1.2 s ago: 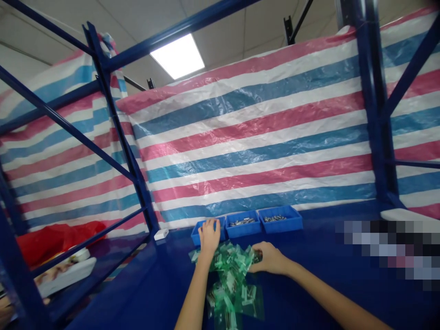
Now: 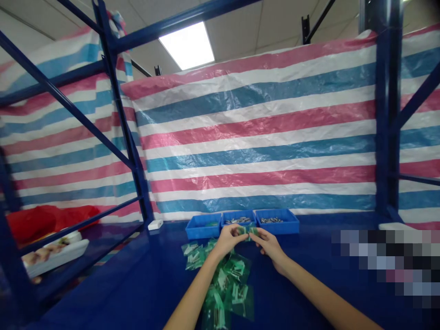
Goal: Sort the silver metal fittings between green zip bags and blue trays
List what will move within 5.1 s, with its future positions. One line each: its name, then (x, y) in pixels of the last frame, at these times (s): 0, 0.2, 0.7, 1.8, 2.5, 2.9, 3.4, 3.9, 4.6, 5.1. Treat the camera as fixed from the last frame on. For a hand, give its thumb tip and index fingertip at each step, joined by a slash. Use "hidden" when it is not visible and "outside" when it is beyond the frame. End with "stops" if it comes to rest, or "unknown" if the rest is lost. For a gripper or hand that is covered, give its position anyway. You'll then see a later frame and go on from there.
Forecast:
green zip bag of fittings: (249, 233) (247, 235) (241, 225) (210, 221) (210, 226) hidden hidden hidden hidden hidden
green zip bag of fittings: hidden hidden hidden (238, 268) (238, 268) (238, 268) (251, 235) (251, 235) (208, 216) (210, 223)
left hand: (250, 235)/(245, 234) (250, 235)/(247, 233) (237, 224)/(234, 224) (204, 216)/(204, 214) (215, 223)/(215, 226) (218, 221)/(216, 217) (248, 228)/(247, 237) (250, 235)/(249, 231) (205, 216)/(204, 213) (211, 220)/(211, 219)
right hand: (249, 234)/(249, 231) (250, 237)/(250, 235) (251, 229)/(252, 227) (241, 243)/(243, 246) (242, 243)/(243, 247) (237, 274)/(239, 258) (249, 232)/(249, 236) (252, 236)/(253, 234) (251, 231)/(249, 230) (244, 243)/(242, 241)

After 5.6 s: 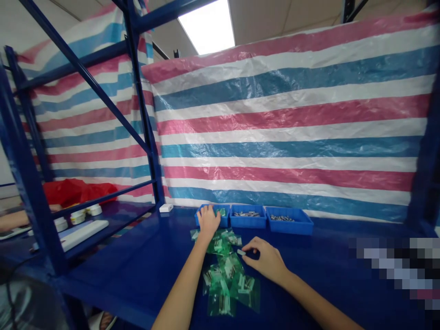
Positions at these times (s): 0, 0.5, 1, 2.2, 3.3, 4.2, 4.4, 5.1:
small silver metal fitting: (241, 252) (240, 253) (240, 253) (240, 252) (247, 236) (256, 224) (262, 226) hidden
left hand: (218, 212)/(214, 208) (213, 211)/(212, 212) (213, 208)/(211, 200) (215, 209)/(217, 206) (218, 207)/(218, 208) (256, 218)/(255, 232) (253, 226)/(250, 234) (241, 247)/(238, 235)
right hand: (245, 257)/(243, 252) (245, 255)/(242, 256) (245, 255)/(242, 255) (246, 255)/(242, 256) (252, 233)/(249, 237) (259, 224)/(256, 223) (262, 222)/(260, 223) (262, 218)/(259, 213)

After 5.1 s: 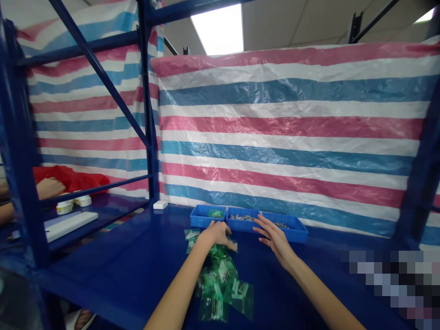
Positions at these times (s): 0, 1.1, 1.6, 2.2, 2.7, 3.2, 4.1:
green zip bag of fittings: (230, 245) (252, 225) (253, 224) (208, 203) (203, 210) hidden hidden
green zip bag of fittings: (241, 295) (241, 295) (241, 295) (241, 295) (241, 295) (241, 295) (241, 276)
left hand: (236, 251)/(234, 238) (254, 228)/(246, 228) (259, 234)/(250, 232) (207, 203)/(206, 204) (202, 212)/(201, 211) (202, 212)/(201, 209) (217, 231)/(204, 235)
right hand: (260, 223)/(256, 217) (257, 230)/(255, 226) (257, 231)/(255, 231) (257, 230)/(254, 234) (257, 232)/(253, 233) (257, 232)/(254, 235) (239, 288)/(236, 263)

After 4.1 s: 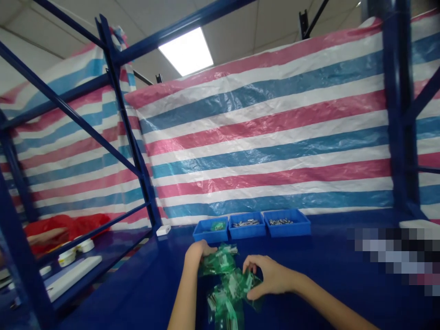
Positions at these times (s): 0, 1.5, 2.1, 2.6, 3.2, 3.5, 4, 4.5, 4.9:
green zip bag of fittings: (252, 287) (253, 236) (228, 219) (202, 220) (204, 227) hidden hidden hidden hidden
green zip bag of fittings: hidden (264, 256) (264, 256) (264, 256) (264, 256) (264, 256) (268, 251) (267, 242) (266, 231)
left hand: (222, 245)/(210, 252) (256, 237)/(251, 235) (229, 219)/(228, 220) (202, 223)/(197, 216) (201, 227)/(202, 220) (201, 227)/(202, 222) (205, 226)/(204, 223) (208, 225)/(208, 221) (252, 228)/(252, 237)
right hand: (252, 301)/(245, 275) (259, 236)/(258, 234) (260, 232)/(262, 232) (259, 235)/(260, 237) (259, 239)/(259, 239) (263, 253)/(259, 247) (264, 256)/(263, 247) (267, 250)/(262, 233) (260, 234)/(261, 227)

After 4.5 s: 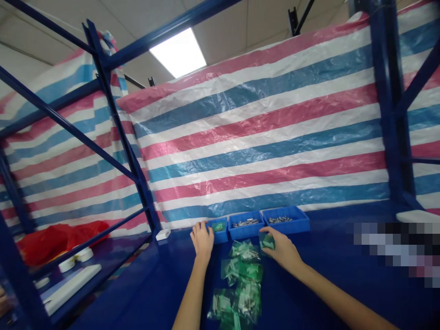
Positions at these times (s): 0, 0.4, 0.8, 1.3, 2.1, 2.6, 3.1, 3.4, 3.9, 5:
green zip bag of fittings: (267, 241) (264, 230) (259, 232) (258, 231) (257, 228) (248, 225) (207, 222) (201, 225) (206, 233) hidden
left hand: (207, 227)/(208, 223) (251, 228)/(252, 237) (258, 232)/(259, 230) (253, 229)/(255, 224) (248, 231)/(252, 229) (243, 223)/(241, 224) (201, 225)/(201, 223) (196, 226)/(195, 223) (200, 229)/(202, 226) (207, 222)/(209, 219)
right hand: (267, 249)/(261, 232) (259, 234)/(260, 226) (261, 234)/(260, 233) (262, 236)/(263, 239) (265, 234)/(265, 238) (260, 229)/(263, 225) (256, 241)/(258, 239) (255, 246)/(256, 245) (256, 248)/(256, 247) (257, 257)/(256, 243)

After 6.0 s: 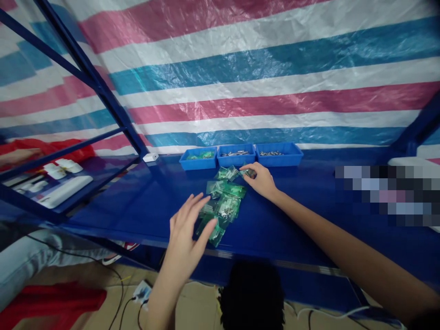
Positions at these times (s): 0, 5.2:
green zip bag of fittings: (248, 173) (261, 179)
right hand: (246, 175)/(241, 171) (256, 183)/(261, 170)

